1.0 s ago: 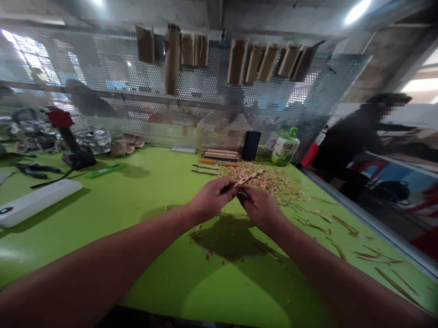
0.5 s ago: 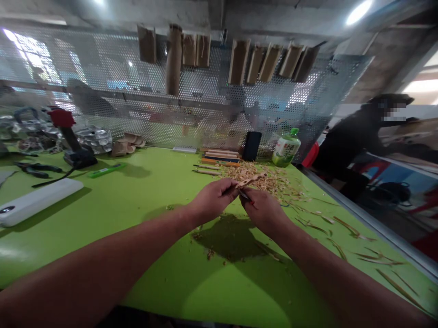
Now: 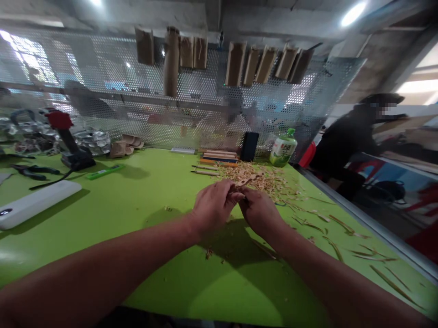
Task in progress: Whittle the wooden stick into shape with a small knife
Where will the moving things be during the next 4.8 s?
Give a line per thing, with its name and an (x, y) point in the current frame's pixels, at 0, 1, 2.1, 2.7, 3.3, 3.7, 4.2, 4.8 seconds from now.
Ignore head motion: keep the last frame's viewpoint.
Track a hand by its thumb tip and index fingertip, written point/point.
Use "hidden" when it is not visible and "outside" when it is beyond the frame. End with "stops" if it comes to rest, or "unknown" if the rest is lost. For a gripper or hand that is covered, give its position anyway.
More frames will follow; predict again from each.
carved wooden stick: (237, 185) (233, 184) (230, 184) (230, 185) (229, 185) (230, 185) (228, 183) (226, 180)
red and black utility knife: (245, 197) (243, 191) (249, 182) (246, 185) (243, 187) (248, 197) (249, 186) (249, 185)
left hand: (244, 194)/(234, 195) (235, 191)/(233, 201) (234, 187)/(229, 199) (234, 189)/(231, 200) (230, 190)/(227, 202) (232, 189)/(228, 200) (233, 189)/(229, 194) (234, 186)/(230, 193)
right hand: (239, 196)/(233, 198) (245, 191)/(241, 189) (244, 186)/(246, 193) (240, 187)/(244, 195) (236, 188)/(243, 199) (237, 188)/(245, 202) (241, 187)/(239, 186) (241, 187)/(243, 188)

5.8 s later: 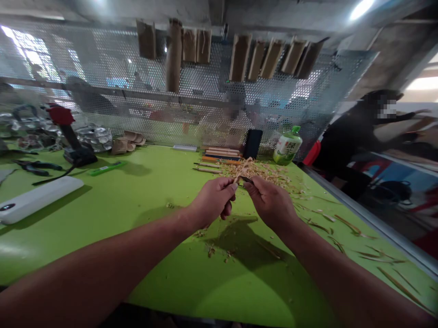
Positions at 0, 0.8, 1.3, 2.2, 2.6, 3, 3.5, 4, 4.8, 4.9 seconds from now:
carved wooden stick: (235, 181) (224, 201) (211, 217) (213, 222) stops
red and black utility knife: (250, 182) (244, 193) (240, 198) (239, 200) (239, 200) (238, 200) (237, 199) (237, 200) (256, 212) (256, 213)
left hand: (238, 186)/(236, 195) (222, 203)/(219, 206) stops
right hand: (245, 185)/(251, 194) (241, 195)/(244, 200) (236, 198)/(241, 203) (237, 200)/(240, 204) (237, 200)/(241, 205) (237, 200)/(241, 205) (240, 203)/(240, 207) (236, 202)/(240, 209) (235, 196)/(239, 204) (237, 197)/(238, 201)

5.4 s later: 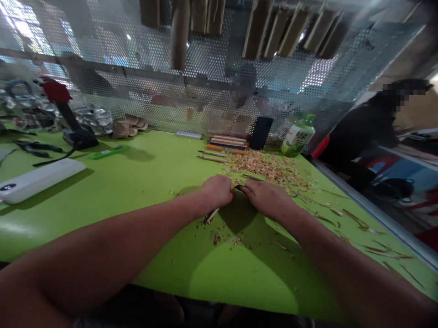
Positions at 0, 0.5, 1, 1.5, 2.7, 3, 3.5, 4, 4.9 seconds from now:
red and black utility knife: (243, 190) (243, 189) (242, 189) (265, 208) (241, 189) (264, 208) (265, 209) (241, 189) (241, 189)

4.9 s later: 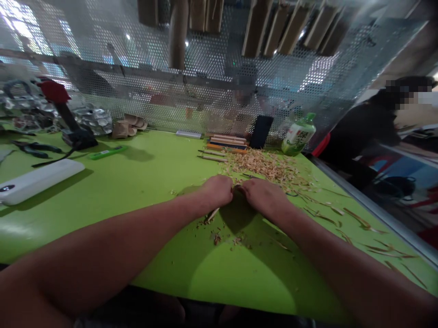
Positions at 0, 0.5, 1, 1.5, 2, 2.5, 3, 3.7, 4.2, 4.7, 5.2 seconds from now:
carved wooden stick: (216, 211) (215, 212) (215, 211) (227, 175) (233, 164) (244, 169) (246, 169) (247, 168) (247, 170) (249, 169) (245, 169)
red and black utility knife: (242, 189) (241, 188) (266, 208) (276, 200) (263, 181) (259, 180) (258, 180) (258, 179) (259, 181) (260, 179) (259, 177)
left hand: (228, 193)/(227, 193) (229, 193)/(227, 193) (230, 192)/(227, 194) (232, 175)/(228, 178) (240, 167)/(237, 168) (247, 173)/(247, 173) (250, 175)/(251, 174) (250, 174)/(251, 175) (249, 175)/(249, 178) (257, 179)/(247, 176) (248, 173)/(247, 180)
right hand: (240, 188)/(244, 195) (242, 189)/(246, 195) (240, 187)/(244, 198) (256, 174)/(257, 184) (249, 184)/(248, 185) (250, 179)/(252, 186) (249, 180)/(251, 186) (249, 181)/(249, 185) (249, 181)/(249, 187) (249, 178)/(250, 183) (248, 177)/(256, 185)

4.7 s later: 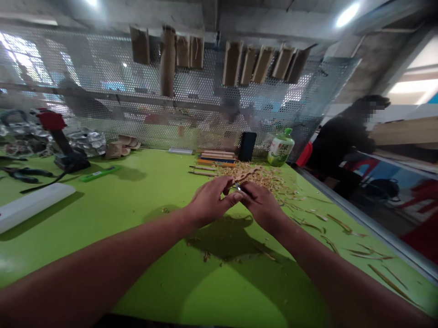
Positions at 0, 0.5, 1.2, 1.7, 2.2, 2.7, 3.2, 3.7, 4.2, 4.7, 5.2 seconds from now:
red and black utility knife: (245, 192) (244, 191) (246, 190) (253, 197) (254, 196) (254, 198) (252, 198) (253, 198) (245, 189) (247, 191) (244, 188)
left hand: (241, 193)/(234, 190) (233, 188)/(234, 195) (235, 191)/(230, 191) (242, 199)/(237, 200) (241, 195)/(236, 201) (240, 195)/(234, 202) (240, 199)/(235, 202) (236, 189)/(230, 203) (232, 187)/(230, 193) (237, 190)/(230, 192) (231, 186)/(228, 199)
right hand: (235, 192)/(237, 197) (234, 191)/(243, 198) (236, 191)/(240, 190) (240, 190)/(238, 190) (240, 190)/(239, 194) (241, 192)/(242, 199) (240, 192)/(242, 200) (241, 187)/(240, 191) (239, 193)/(233, 188) (238, 191)/(239, 200) (239, 192)/(241, 199)

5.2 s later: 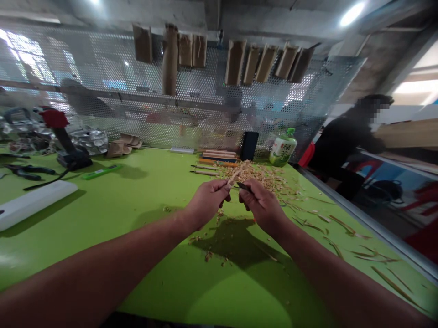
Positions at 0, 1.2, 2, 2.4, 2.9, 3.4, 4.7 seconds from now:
carved wooden stick: (229, 183) (233, 186) (234, 186) (236, 187) (238, 185) (237, 172) (232, 176)
red and black utility knife: (246, 188) (245, 194) (246, 194) (246, 195) (246, 196) (241, 182) (237, 184)
left hand: (233, 186)/(230, 198) (239, 193)/(239, 192) (238, 193)/(237, 192) (239, 193)/(239, 192) (242, 194)/(237, 195) (242, 181)/(236, 179) (237, 181)/(229, 186)
right hand: (240, 191)/(243, 199) (240, 195)/(235, 194) (242, 196)/(233, 191) (242, 196)/(234, 196) (240, 196)/(237, 198) (237, 183)/(233, 180) (237, 180)/(236, 177)

